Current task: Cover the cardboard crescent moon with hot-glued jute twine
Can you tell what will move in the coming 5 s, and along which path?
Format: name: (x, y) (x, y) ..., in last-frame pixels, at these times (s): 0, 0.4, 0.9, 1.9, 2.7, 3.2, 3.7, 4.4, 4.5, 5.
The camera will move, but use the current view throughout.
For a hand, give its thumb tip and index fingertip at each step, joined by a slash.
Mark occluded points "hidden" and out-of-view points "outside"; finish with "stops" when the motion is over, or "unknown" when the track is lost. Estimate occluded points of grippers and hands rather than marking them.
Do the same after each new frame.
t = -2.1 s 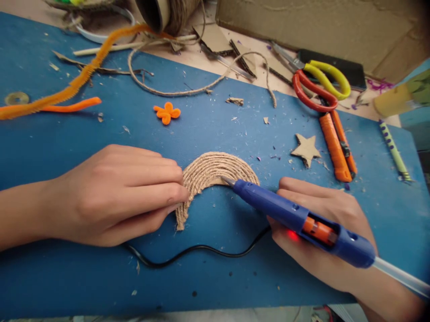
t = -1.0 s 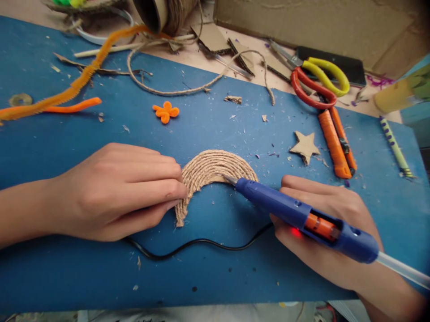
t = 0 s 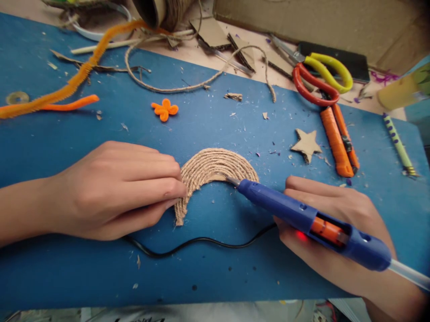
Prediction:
blue hot glue gun: (311, 222) (314, 224) (314, 227) (406, 181) (297, 160) (288, 166) (295, 170) (293, 176) stops
jute twine strand: (193, 88) (193, 88) (193, 88) (193, 88) (193, 88) (193, 88) (193, 88) (196, 75) (195, 74) (180, 98)
bright orange pipe cleaner: (58, 107) (58, 107) (58, 107) (58, 107) (58, 107) (58, 107) (58, 107) (11, 121) (9, 124) (25, 121)
left hand: (164, 191)/(183, 200) (164, 190)/(184, 200) (163, 191)/(184, 201) (171, 191)/(182, 199) (164, 239)/(149, 257) (186, 262)/(188, 240) (158, 138)/(160, 119) (159, 116)/(161, 102) (159, 113)/(157, 101) (179, 174)/(187, 172)
right hand: (276, 221)/(297, 233) (276, 220)/(299, 234) (274, 221)/(300, 237) (313, 181)/(337, 195) (283, 173)/(297, 162) (298, 179)/(292, 167) (310, 177)/(308, 168) (280, 75)/(266, 83) (278, 63)/(269, 72) (237, 156)/(230, 172)

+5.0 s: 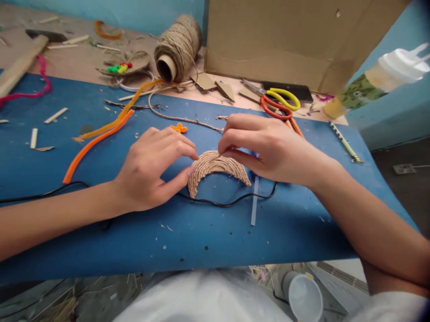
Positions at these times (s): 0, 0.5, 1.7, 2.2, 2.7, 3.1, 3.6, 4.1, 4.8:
jute twine strand: (191, 122) (193, 121) (193, 123) (194, 123) (194, 123) (195, 123) (198, 127) (204, 133) (207, 135)
left hand: (193, 164)/(197, 163) (190, 177)/(202, 177) (193, 191)/(209, 178) (196, 193)/(209, 177) (196, 196)/(216, 173) (198, 195)/(211, 173) (199, 190)/(215, 168) (198, 191)/(217, 168) (200, 194)/(215, 171)
right hand: (225, 149)/(223, 160) (221, 158)/(217, 168) (217, 158)/(218, 167) (223, 157)/(224, 165) (219, 158)/(220, 166) (231, 158)/(229, 159) (232, 161)/(233, 164) (229, 164)/(233, 171) (230, 164)/(228, 175)

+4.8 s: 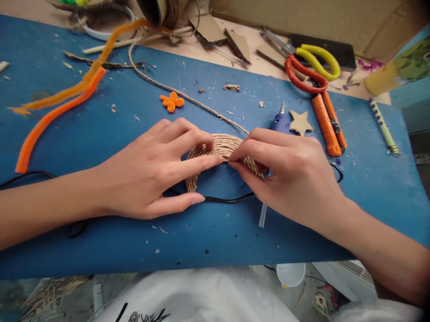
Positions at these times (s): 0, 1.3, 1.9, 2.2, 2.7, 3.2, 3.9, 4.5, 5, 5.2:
twine-covered cardboard crescent: (223, 146) (225, 146) (225, 146) (225, 146) (224, 146) (227, 147) (225, 149) (219, 153) (209, 148) (213, 146)
pointed cardboard scrap: (239, 45) (239, 45) (239, 45) (239, 45) (239, 45) (239, 45) (240, 51) (221, 135) (210, 163) (217, 156)
left hand: (201, 190)/(221, 161) (202, 195)/(225, 160) (203, 192)/(224, 159) (203, 193)/(223, 161) (204, 191)/(222, 160) (201, 189)/(226, 162) (195, 169)/(206, 146) (183, 150)/(184, 148) (194, 164)/(195, 167) (192, 161)/(195, 161)
right hand: (241, 154)/(236, 167) (247, 155)/(241, 167) (246, 157)/(237, 167) (245, 159)/(238, 171) (244, 157)/(241, 172) (250, 150)/(249, 159) (245, 45)/(251, 47) (234, 133)/(238, 141) (220, 154)/(226, 164) (226, 151)/(229, 156)

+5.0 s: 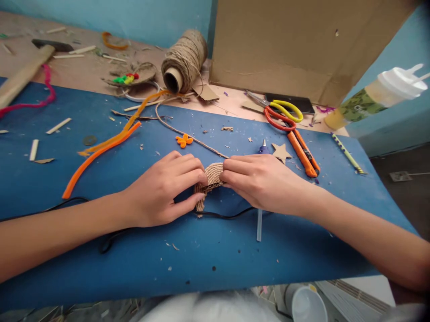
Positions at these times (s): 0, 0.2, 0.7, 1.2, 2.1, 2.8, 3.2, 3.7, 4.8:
twine-covered cardboard crescent: (214, 174) (217, 173) (216, 173) (220, 175) (221, 174) (221, 175) (221, 175) (222, 176) (235, 180)
pointed cardboard scrap: (214, 186) (219, 181) (220, 182) (236, 175) (245, 177) (239, 182) (243, 183) (250, 162) (241, 110)
left hand: (202, 188)/(203, 190) (200, 185)/(203, 185) (199, 183)/(201, 185) (198, 184)/(202, 185) (198, 185)/(201, 186) (198, 185)/(201, 186) (199, 184)/(202, 185) (199, 184)/(203, 184) (210, 203)/(243, 187)
right hand: (222, 179)/(226, 186) (226, 176)/(228, 180) (226, 177)/(230, 184) (244, 175)/(251, 181) (251, 177)/(259, 185) (248, 179)/(255, 189) (253, 180)/(261, 190) (256, 164)/(266, 172) (276, 118)/(277, 107)

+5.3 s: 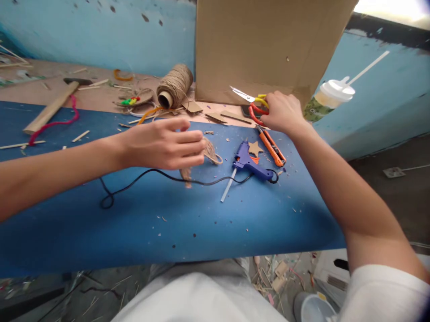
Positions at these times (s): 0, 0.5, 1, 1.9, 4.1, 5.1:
twine-covered cardboard crescent: (205, 148) (167, 137) (145, 124) (166, 145) (173, 160) (177, 161)
red and yellow scissors: (256, 104) (248, 125) (224, 180) (221, 183) (228, 196) (224, 201)
left hand: (203, 149)/(191, 162) (168, 124)/(164, 125) (142, 125)/(138, 113) (171, 153)/(171, 138) (181, 165)/(177, 161) (177, 163)/(179, 160)
right hand: (258, 116)/(262, 110) (236, 130)/(245, 144) (219, 203)/(229, 204) (205, 192)/(222, 200) (198, 207)/(227, 207) (193, 212)/(225, 204)

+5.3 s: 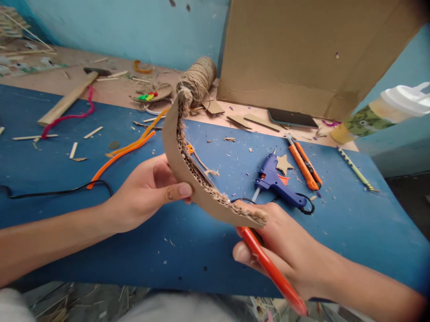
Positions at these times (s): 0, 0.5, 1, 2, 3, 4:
twine-covered cardboard crescent: (192, 182) (173, 161) (234, 162) (215, 183) stops
jute twine strand: (207, 169) (207, 169) (207, 169) (95, 126) (182, 139) (182, 139)
red and yellow scissors: (251, 240) (287, 162) (248, 110) stops
left hand: (197, 188)/(197, 183) (186, 171)/(169, 159) (222, 160)/(223, 160) (143, 105)/(114, 118) (192, 198)/(211, 197) (183, 173)/(172, 157)
right hand: (215, 264)/(252, 246) (253, 175)/(282, 187) (254, 113)/(254, 108) (248, 194)/(239, 186) (234, 206)/(220, 191) (277, 195)/(286, 186)

